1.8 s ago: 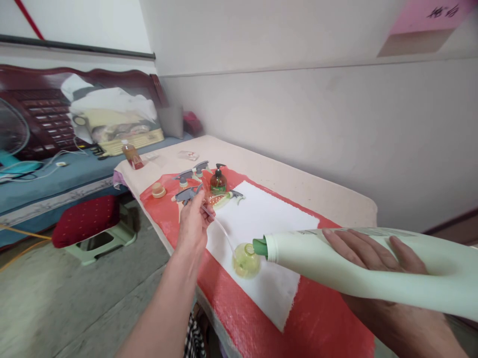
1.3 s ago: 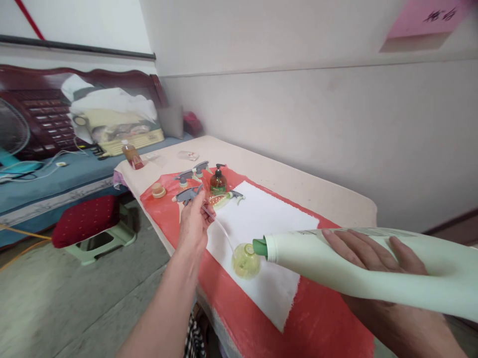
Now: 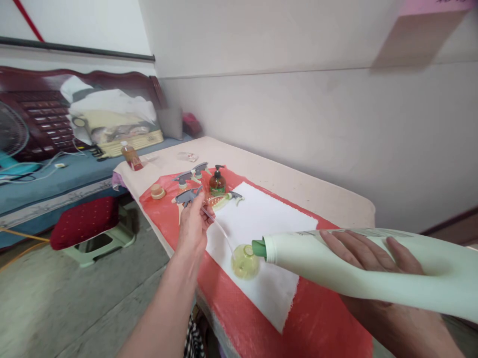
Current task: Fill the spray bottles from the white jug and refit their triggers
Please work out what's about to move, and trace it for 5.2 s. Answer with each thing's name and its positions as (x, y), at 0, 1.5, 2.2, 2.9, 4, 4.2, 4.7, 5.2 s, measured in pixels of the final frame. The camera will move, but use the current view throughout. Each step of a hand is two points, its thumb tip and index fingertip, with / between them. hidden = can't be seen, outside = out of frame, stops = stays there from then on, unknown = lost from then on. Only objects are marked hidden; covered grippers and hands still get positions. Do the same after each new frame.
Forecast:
white detergent jug: (380, 268) hidden (298, 220) stops
smooth yellow spray bottle: (245, 263) (245, 263) (245, 263) (246, 262) (265, 251) (266, 251) (271, 249) (271, 269)
grey spray head with peach trigger: (187, 198) (188, 198) (196, 198) (239, 208) (222, 202) (229, 205) (235, 209) (241, 209)
left hand: (203, 191)/(206, 202) (206, 192)/(208, 203) (214, 195)/(220, 204) (258, 219)/(254, 225) (236, 201)/(245, 213) (244, 205)/(250, 217) (253, 210)/(258, 219) (260, 214)/(265, 226)

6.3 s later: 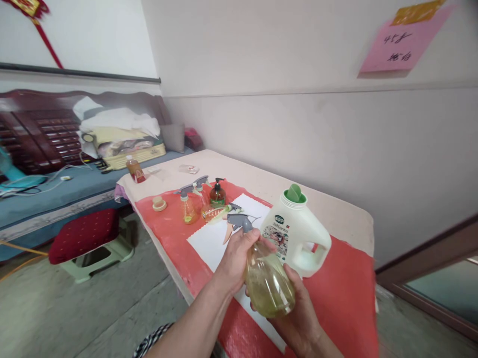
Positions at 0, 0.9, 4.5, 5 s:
smooth yellow spray bottle: (269, 283) (259, 274) hidden (336, 234)
grey spray head with peach trigger: (239, 222) (231, 220) (346, 216) (346, 216)
ribbed yellow spray bottle: (213, 215) (213, 215) hidden (235, 274)
grey spray head with pale green trigger: (235, 208) (235, 208) hidden (245, 217)
left hand: (257, 227)/(262, 239) (246, 222)/(252, 234) (208, 209)/(214, 213) (242, 224)/(248, 226)

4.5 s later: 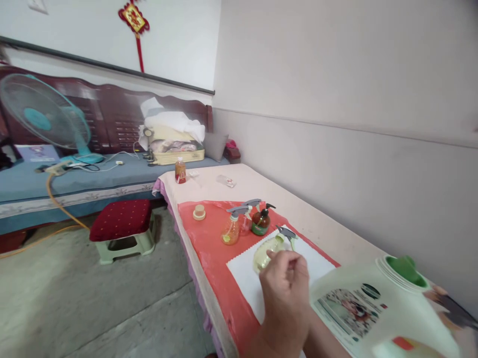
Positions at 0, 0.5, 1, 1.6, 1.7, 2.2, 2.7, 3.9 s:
grey spray head with pale green trigger: hidden (341, 278) (357, 291) (365, 296) (369, 299) (345, 282) (354, 291) (256, 234)
left hand: (301, 258)/(306, 264) (364, 302)/(354, 298) (377, 308)/(380, 327) (384, 317)/(393, 341) (388, 320)/(398, 346) (363, 300)/(366, 317) (375, 310)/(376, 327) (257, 238)/(262, 243)

